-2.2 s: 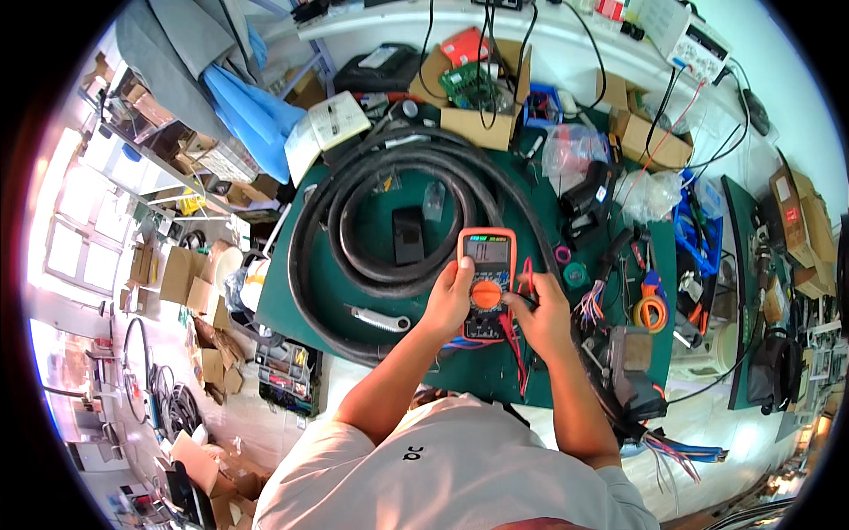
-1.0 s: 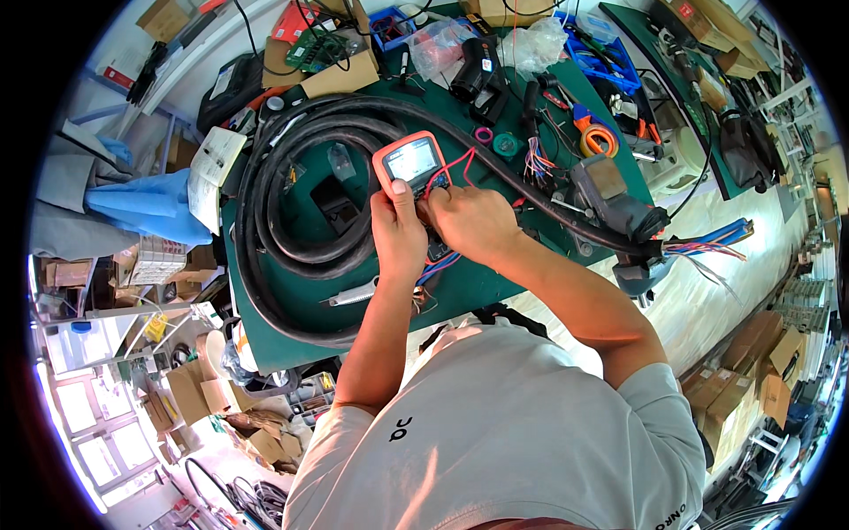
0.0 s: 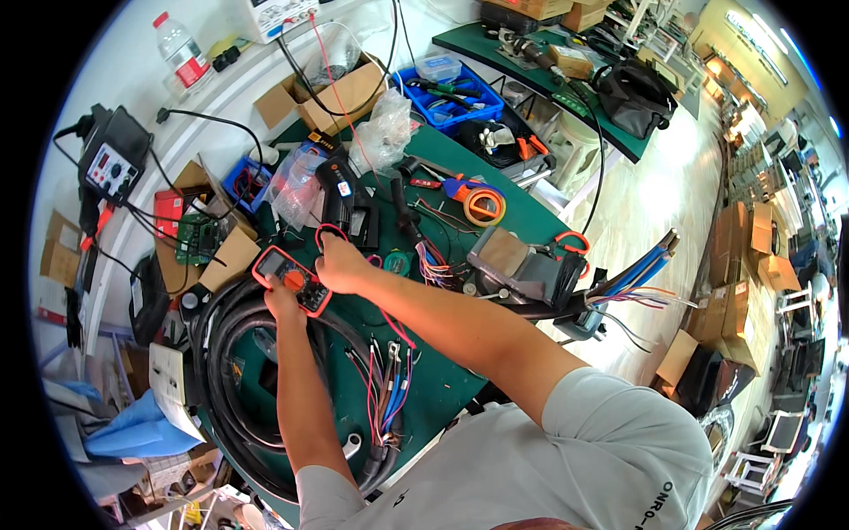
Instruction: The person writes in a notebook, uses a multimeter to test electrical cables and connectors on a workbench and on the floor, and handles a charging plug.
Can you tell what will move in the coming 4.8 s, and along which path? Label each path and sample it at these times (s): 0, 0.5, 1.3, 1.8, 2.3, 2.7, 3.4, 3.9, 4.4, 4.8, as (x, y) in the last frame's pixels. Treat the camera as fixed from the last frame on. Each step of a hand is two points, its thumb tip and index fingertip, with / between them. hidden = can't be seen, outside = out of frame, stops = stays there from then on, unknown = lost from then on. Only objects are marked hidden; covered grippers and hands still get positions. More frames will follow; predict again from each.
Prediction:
left hand: (268, 271)/(285, 273) (288, 289)/(297, 286) (374, 517)/(360, 504) outside (519, 505)/(517, 500) (526, 507)/(535, 507) (571, 439)/(576, 438) (605, 422)/(610, 419) (618, 415)/(619, 414) (596, 446)/(597, 444)
right hand: (319, 259)/(325, 243) (361, 367)/(357, 337) (477, 439)/(471, 425) (630, 394)/(633, 392) (614, 377)/(613, 381) (607, 294)/(605, 290) (558, 264)/(551, 243) (534, 242)/(526, 227) (564, 212)/(552, 196) (616, 268)/(607, 248)

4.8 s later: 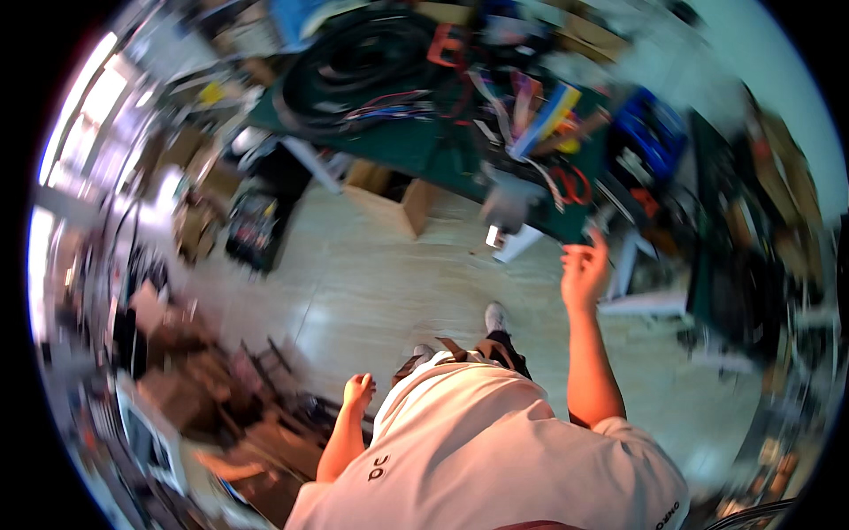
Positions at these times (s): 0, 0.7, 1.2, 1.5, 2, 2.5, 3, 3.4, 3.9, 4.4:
black fabric tool bag: (747, 305) (747, 305) (747, 305) (747, 305) (747, 305) (747, 305) (747, 305) (747, 305) (756, 295) (799, 283)
left hand: (370, 373)/(372, 378) (360, 355)/(362, 359) (424, 366)/(425, 374) (467, 362)/(468, 370) (456, 398)/(453, 404) (475, 375)/(471, 379) (569, 304)/(562, 307) (720, 284)/(703, 291) (743, 272)/(736, 280) (809, 244)/(805, 235)
right hand: (574, 249)/(589, 230) (620, 354)/(632, 343) (677, 352)/(678, 344) (694, 337)/(692, 330) (703, 329)/(700, 322) (714, 359)/(714, 352) (736, 363)/(738, 360) (772, 336)/(774, 339) (774, 308)/(771, 318) (820, 284)/(816, 290)

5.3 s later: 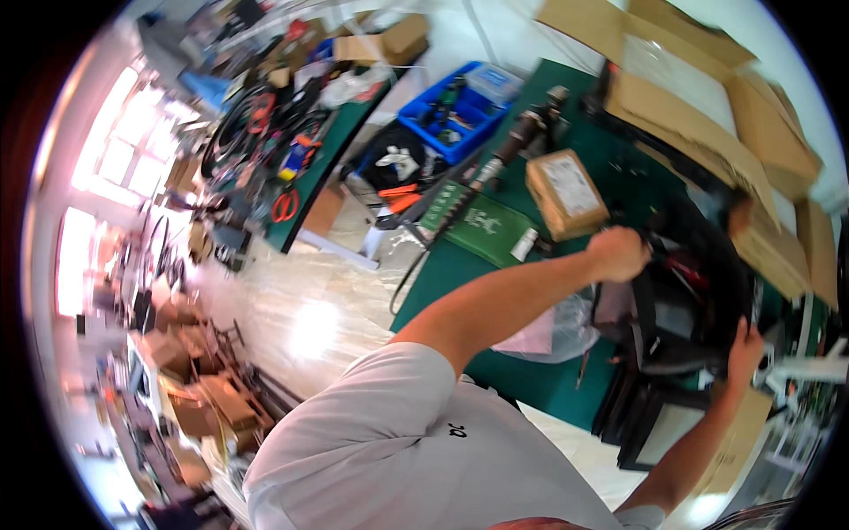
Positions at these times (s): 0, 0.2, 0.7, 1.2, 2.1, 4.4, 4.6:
black fabric tool bag: (674, 294) (670, 289) (630, 299) (630, 299) hidden hidden hidden
left hand: (651, 250)/(626, 258) (633, 253)/(604, 261) (430, 283)/(433, 285) (277, 316)/(288, 314) (205, 345)/(215, 346) (137, 266)/(139, 267) (137, 269)/(139, 270)
right hand: (742, 319)/(742, 329) (742, 332)/(759, 322) (632, 287)/(655, 260) (338, 301)/(354, 277) (223, 336)/(223, 329) (186, 230)/(187, 231) (181, 221)/(181, 223)

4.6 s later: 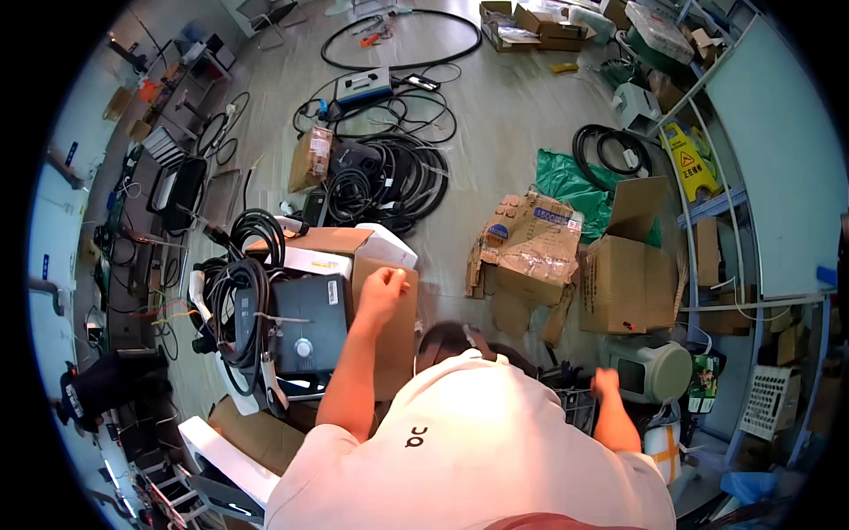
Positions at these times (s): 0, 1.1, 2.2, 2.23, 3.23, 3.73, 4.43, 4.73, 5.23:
black test clip with lead: hidden hidden outside outside (385, 18) stops
left hand: (402, 275)/(405, 284) (416, 86)/(418, 93) (408, 17)/(412, 18) (407, 16)/(411, 17) (392, 30)/(389, 32) stops
right hand: (593, 366)/(591, 374) (572, 90)/(575, 93) outside outside (398, 10)/(402, 14) stops

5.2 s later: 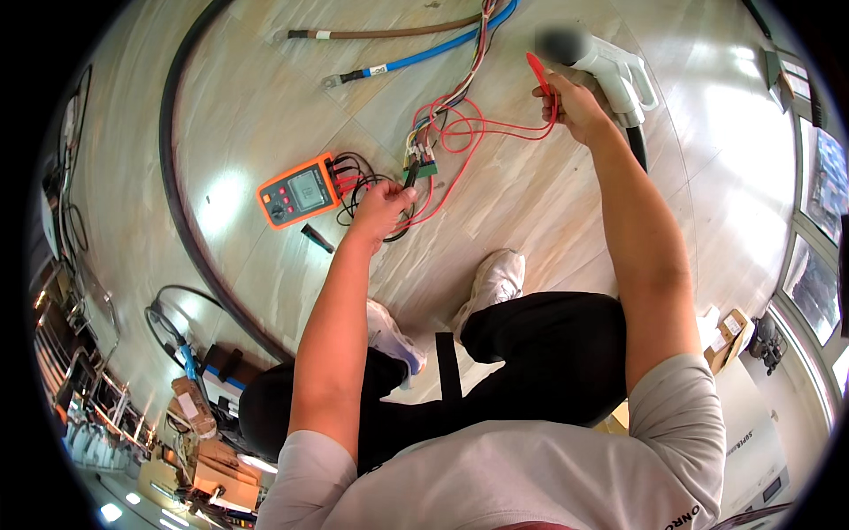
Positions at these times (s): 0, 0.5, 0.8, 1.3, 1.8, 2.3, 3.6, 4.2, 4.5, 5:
large orange resistance meter: (300, 191) (300, 191) (300, 191) (300, 191) (301, 191) (299, 191) (187, 318) hidden outside outside
red test clip with lead: (540, 73) (543, 77) (448, 135) (555, 187) (746, 292) (702, 277) hidden hidden outside outside
black test clip with lead: (410, 179) (384, 196) (363, 161) (585, 34) (743, 103) (662, 112) hidden hidden hidden outside
left hand: (415, 192)/(408, 194) (402, 205)/(391, 209) (403, 170)/(402, 157) (342, 157)/(308, 114) (337, 201)/(319, 145) (396, 138)/(396, 144) (223, 351)/(145, 321) unknown
right hand: (547, 71)/(537, 95) (539, 70)/(539, 92) (460, 169)/(466, 158) (576, 135)/(521, 112) (791, 235)/(670, 142) (697, 221)/(614, 189) unknown

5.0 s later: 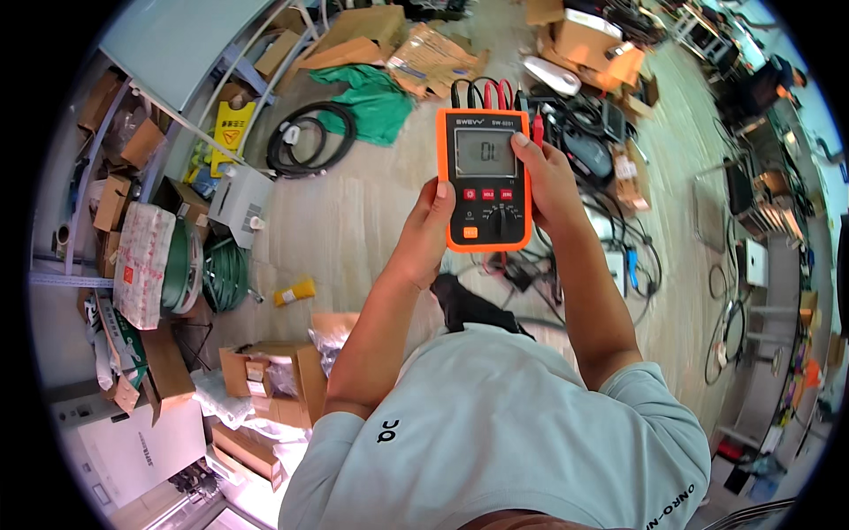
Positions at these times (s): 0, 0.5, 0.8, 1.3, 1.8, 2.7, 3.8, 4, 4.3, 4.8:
large orange resistance meter: (484, 179) (406, 9) outside outside outside outside outside outside outside outside
red test clip with lead: (537, 130) outside outside outside outside outside outside outside outside outside
black test clip with lead: (523, 106) outside outside outside outside outside outside outside outside outside
left hand: (447, 180)/(458, 181) (395, 16)/(390, 17) outside outside outside outside outside outside outside outside
right hand: (517, 137)/(502, 143) outside outside outside outside outside outside outside outside outside

